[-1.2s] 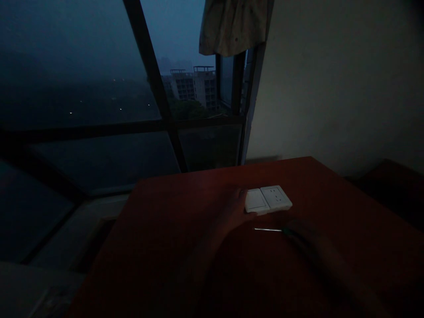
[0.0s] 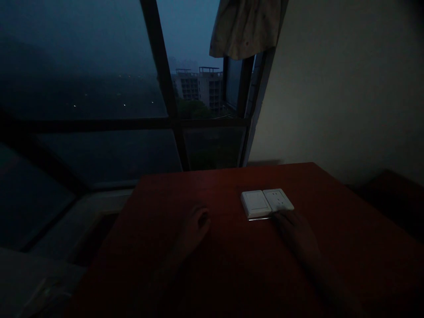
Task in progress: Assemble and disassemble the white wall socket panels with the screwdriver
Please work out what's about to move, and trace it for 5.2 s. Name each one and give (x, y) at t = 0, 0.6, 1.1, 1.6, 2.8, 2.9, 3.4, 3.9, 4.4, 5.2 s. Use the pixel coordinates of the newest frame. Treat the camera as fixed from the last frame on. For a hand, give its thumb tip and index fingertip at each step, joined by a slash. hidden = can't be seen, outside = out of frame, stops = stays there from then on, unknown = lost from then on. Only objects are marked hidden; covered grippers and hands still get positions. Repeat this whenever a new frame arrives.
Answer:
left hand: (208, 218)/(211, 211) (211, 224)/(216, 215) (211, 227)/(217, 215) (211, 227)/(217, 215) (212, 229)/(218, 218) stops
right hand: (282, 223)/(275, 216) (224, 232)/(215, 227) (218, 230)/(210, 225) (218, 228)/(210, 226) (220, 229)/(211, 224) (220, 229)/(211, 225) (219, 226)/(210, 226) stops

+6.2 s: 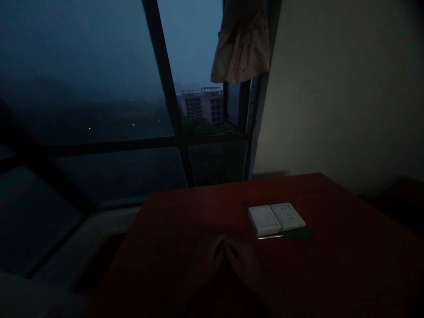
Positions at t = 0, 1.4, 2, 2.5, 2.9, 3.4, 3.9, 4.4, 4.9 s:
green-handled screwdriver: (287, 235) (287, 235) (287, 235) (287, 235) (287, 235) (285, 235) (288, 247) (286, 249) (308, 202)
left hand: (221, 250)/(227, 238) (221, 249)/(226, 238) (221, 249)/(227, 238) (222, 250)/(228, 239) (223, 248)/(228, 240) (226, 247)/(231, 245) (225, 246)/(231, 244) (224, 245)/(229, 242) (257, 227)/(251, 205)
right hand: (227, 246)/(219, 248) (227, 246)/(220, 251) (227, 246)/(220, 251) (228, 246)/(219, 248) (228, 245)/(219, 244) (289, 245)/(282, 232) (302, 258)/(293, 243) (300, 261)/(286, 247) (305, 204)/(300, 206)

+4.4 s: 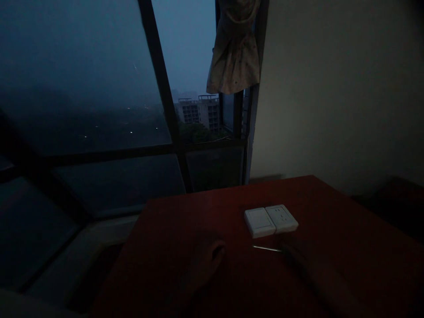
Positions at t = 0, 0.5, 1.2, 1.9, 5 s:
green-handled screwdriver: (282, 251) (301, 204) (267, 212) (243, 220) hidden
white switch box: (260, 222) (259, 222) (237, 231) (214, 244) (215, 253)
white wall socket panel: (282, 218) (281, 219) (258, 225) (235, 235) (236, 233)
left hand: (222, 249)/(227, 247) (254, 231)/(248, 209) (237, 244)/(235, 217) (215, 262)/(212, 228) (187, 234)/(180, 221)
right hand: (297, 263)/(283, 250) (299, 207)/(295, 208) (266, 215)/(263, 218) (244, 223)/(242, 223) unknown

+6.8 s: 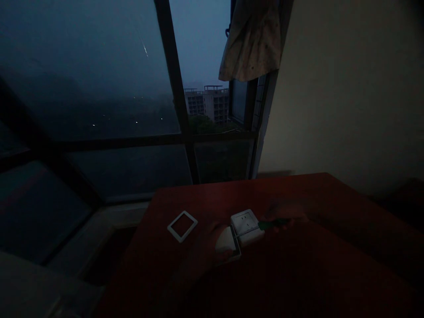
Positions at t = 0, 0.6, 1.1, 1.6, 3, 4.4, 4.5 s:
green-handled screwdriver: (263, 225) (267, 252) (263, 247) (252, 241) (261, 254) (261, 230) (258, 230)
white switch rocker: (229, 238) (227, 236) (184, 223) (186, 227) stops
white switch rocker: (221, 241) (221, 241) (221, 241) (218, 244) (206, 230) (174, 226) (174, 226)
left hand: (230, 255)/(230, 227) (228, 250)/(227, 226) (186, 226)/(183, 214) (218, 262)/(221, 231) (208, 241)/(208, 218) (230, 267)/(228, 229) (230, 267)/(228, 229)
right hand: (262, 220)/(269, 231) (273, 245)/(269, 255) (273, 254)/(266, 251) (260, 243)/(258, 248) (268, 250)/(268, 264) (268, 225)/(267, 221) (266, 223)/(265, 220)

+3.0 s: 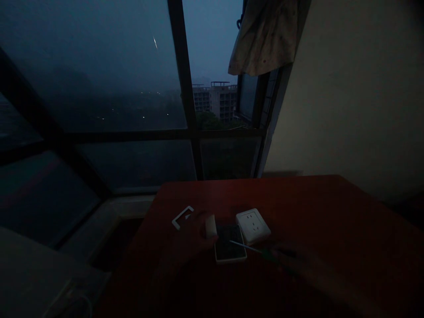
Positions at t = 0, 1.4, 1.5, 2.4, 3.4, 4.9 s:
green-handled screwdriver: (265, 254) (267, 230) (264, 229) (242, 217) (246, 220) (242, 214)
white switch rocker: (211, 226) (180, 221) stops
left hand: (211, 237)/(212, 214) (233, 264)/(232, 226) (233, 264)/(232, 226) (236, 265)/(232, 225) (236, 263)/(232, 225) (225, 264)/(225, 222)
right hand: (273, 250)/(272, 264) (275, 225)/(273, 221) (273, 223)/(272, 220) (241, 221)/(233, 219) (242, 211)/(236, 207) (240, 210)/(228, 193)

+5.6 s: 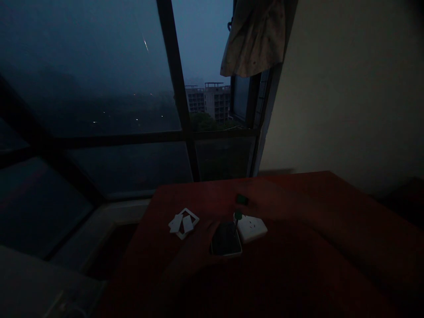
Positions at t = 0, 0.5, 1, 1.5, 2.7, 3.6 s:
right hand: (237, 207)/(225, 200) (240, 211)/(223, 193) (236, 206)/(231, 194) (237, 203)/(239, 197) (232, 200)/(236, 193) (239, 202)/(233, 198)

